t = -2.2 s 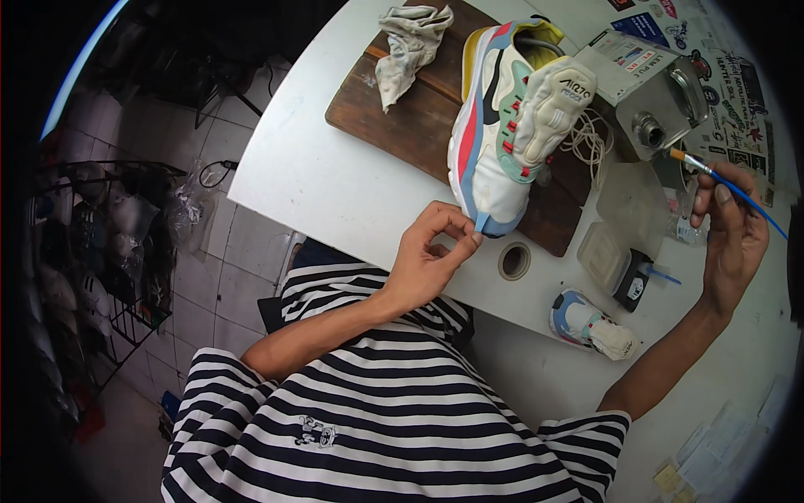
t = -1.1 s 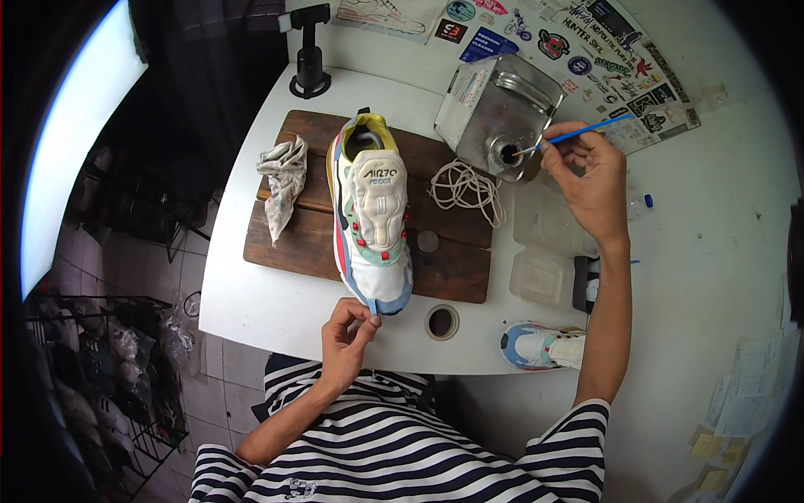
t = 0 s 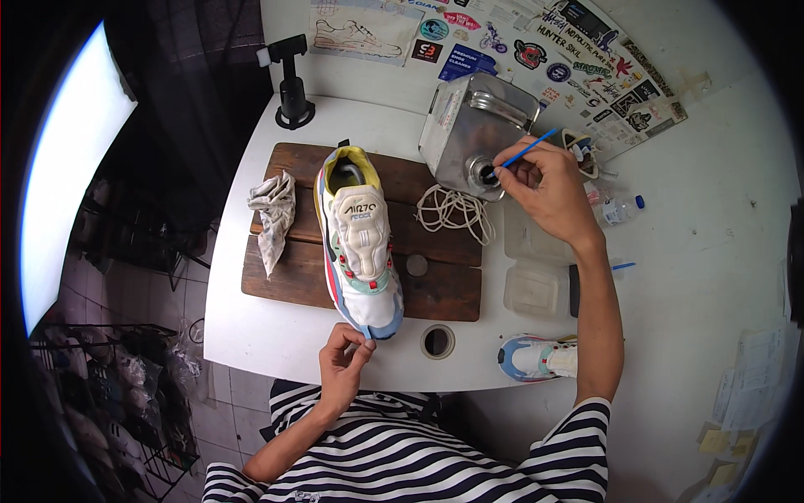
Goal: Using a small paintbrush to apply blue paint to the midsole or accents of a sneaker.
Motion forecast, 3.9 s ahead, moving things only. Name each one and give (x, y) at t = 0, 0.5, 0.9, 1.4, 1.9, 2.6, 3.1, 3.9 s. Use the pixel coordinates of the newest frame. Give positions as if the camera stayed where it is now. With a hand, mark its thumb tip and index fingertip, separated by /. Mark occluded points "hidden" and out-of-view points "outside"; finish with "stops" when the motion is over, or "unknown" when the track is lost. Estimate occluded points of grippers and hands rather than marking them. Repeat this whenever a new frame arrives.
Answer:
blue-handled paintbrush: (525, 151) (516, 157) (519, 160) (510, 163) (535, 157) (530, 177) (517, 175) (541, 170)
left hand: (372, 344)/(368, 347) (370, 342)/(367, 346) (371, 342)/(368, 346) (371, 341)/(368, 346) (369, 341)/(366, 346) (360, 356)/(355, 359) stops
right hand: (503, 173)/(500, 167) (501, 175)/(498, 170) (504, 173)/(504, 167) (496, 178)/(497, 172) (514, 169)/(511, 162) (513, 183)/(512, 173) (502, 182)/(504, 174) (521, 177)/(523, 169)

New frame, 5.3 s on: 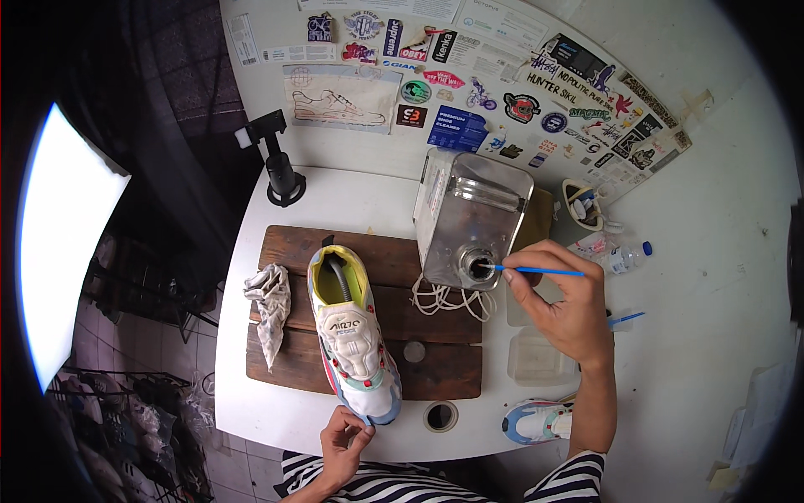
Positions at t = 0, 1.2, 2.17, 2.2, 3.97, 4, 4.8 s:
blue-handled paintbrush: (531, 270) (533, 324) (534, 322) (532, 322) (363, 375) (363, 377) (357, 364)
left hand: (372, 430)/(366, 430) (374, 429)/(368, 428) (376, 429)/(371, 428) (376, 429)/(370, 428) (387, 416)/(387, 414) stops
right hand: (512, 278)/(510, 266) (515, 313)/(515, 303) (522, 311)/(517, 300) (522, 312)/(516, 302) (361, 397)/(360, 391) (360, 396)/(360, 390) (363, 389)/(363, 385)

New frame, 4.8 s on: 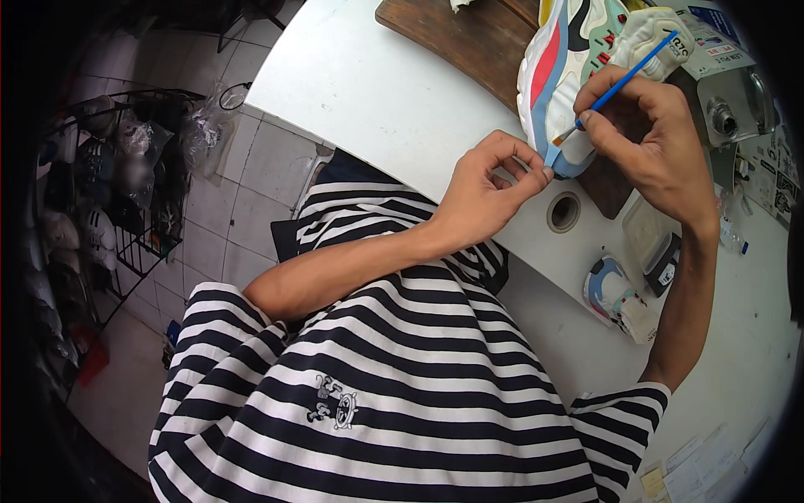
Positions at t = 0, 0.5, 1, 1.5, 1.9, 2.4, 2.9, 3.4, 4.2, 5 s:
blue-handled paintbrush: (616, 88) (613, 88) (623, 87) (617, 85) (672, 166) (708, 196) (722, 196) (720, 195) (767, 160) (768, 217)
left hand: (546, 174)/(539, 169) (546, 174)/(540, 169) (546, 175)/(540, 170) (544, 173)/(538, 169) (543, 177)/(538, 175) (541, 175)/(535, 174) (530, 177)/(523, 178) (528, 172)/(523, 176) (527, 171)/(523, 178) (534, 175)/(529, 178)
right hand: (593, 119)/(591, 114) (591, 113)/(591, 111) (595, 112)/(592, 108) (592, 113)/(591, 109) (658, 150)/(649, 150) (702, 183)/(697, 176) (721, 167)/(725, 169) (720, 166)/(726, 171) (750, 139)/(747, 140) (756, 200)/(753, 188)

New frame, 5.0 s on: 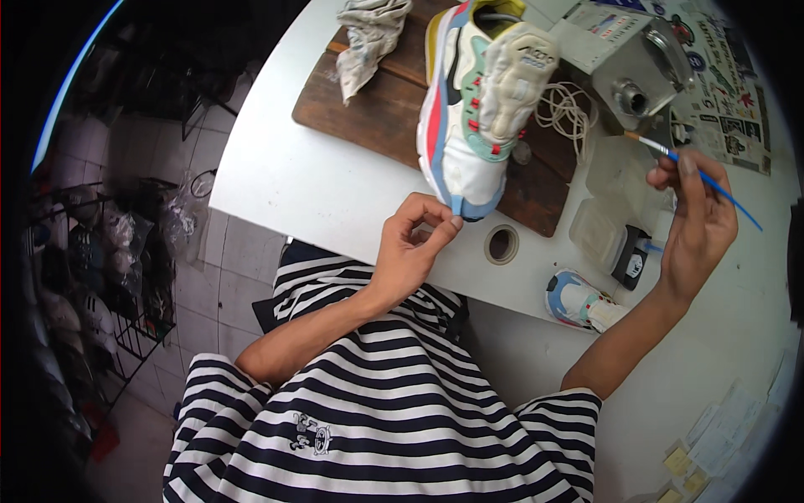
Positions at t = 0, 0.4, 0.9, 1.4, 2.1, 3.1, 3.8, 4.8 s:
blue-handled paintbrush: (697, 174) (548, 188) (542, 194) (544, 197) (521, 146) (464, 122) (465, 124) (475, 114)
right hand: (677, 164)/(673, 153) (527, 188)/(527, 177) (517, 192)/(517, 180) (520, 193)/(520, 184) (488, 167)/(492, 163) (458, 165)/(465, 154) (458, 164)/(467, 155) (464, 155)/(476, 146)

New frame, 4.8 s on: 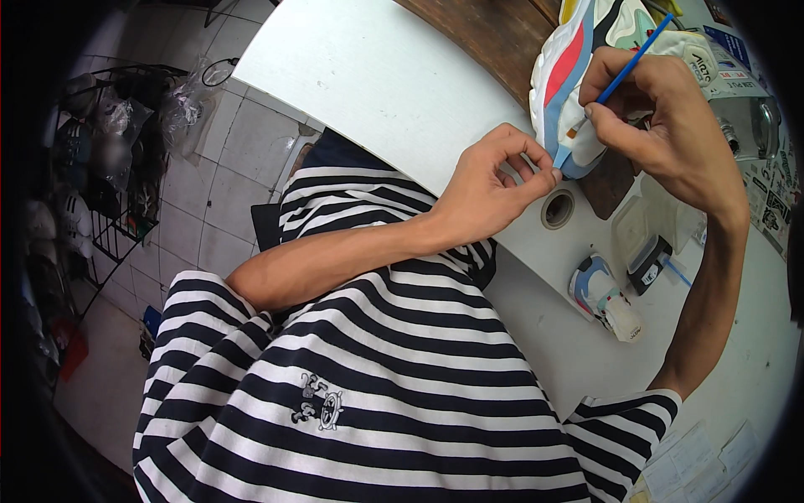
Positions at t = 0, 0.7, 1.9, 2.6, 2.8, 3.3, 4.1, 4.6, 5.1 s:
blue-handled paintbrush: (619, 77) (639, 73) (653, 173) (656, 177) (726, 185) (778, 239) (756, 183) (762, 187) (743, 159)
left hand: (552, 175)/(544, 170) (552, 177)/(544, 172) (549, 174)/(541, 167) (545, 176)/(537, 166) (545, 173)/(539, 165) (519, 173)/(517, 173) (508, 166)/(507, 168) (506, 160)/(497, 166) (508, 163)/(483, 158)
right hand: (594, 110)/(605, 107) (611, 99)/(617, 99) (613, 158)/(620, 154) (621, 164)/(625, 157) (716, 181)/(723, 156) (772, 221)/(773, 211) (748, 170)/(748, 167) (751, 172)/(752, 169) (730, 150)/(732, 144)

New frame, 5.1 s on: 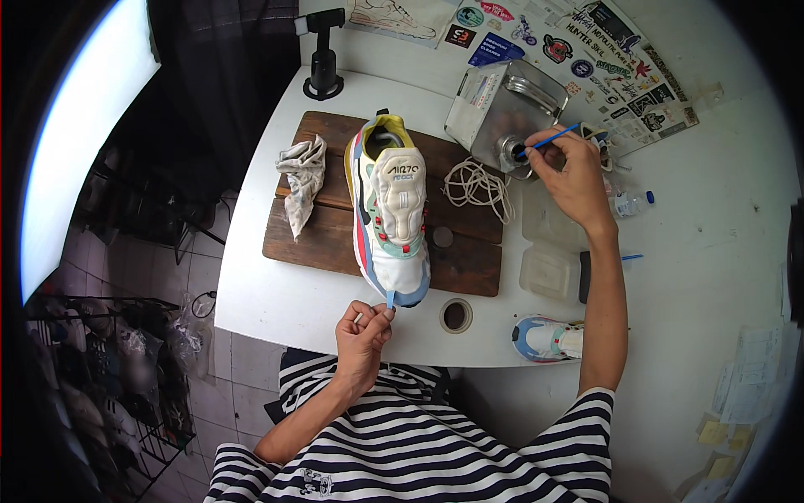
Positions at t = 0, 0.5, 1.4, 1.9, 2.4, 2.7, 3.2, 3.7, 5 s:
blue-handled paintbrush: (549, 141) (571, 136) (549, 142) (564, 138) (568, 143) (570, 146) (571, 152) (564, 175) (519, 284)
left hand: (387, 314)/(371, 320) (389, 313)/(372, 320) (389, 313)/(372, 322) (389, 313)/(372, 322) (389, 313)/(372, 322) (389, 313)/(373, 322) (390, 313)/(375, 322) (391, 313)/(375, 319) (403, 314)/(408, 301)
right hand: (533, 150)/(532, 143) (559, 143)/(558, 138) (533, 152)/(532, 145) (550, 145)/(549, 140) unknown

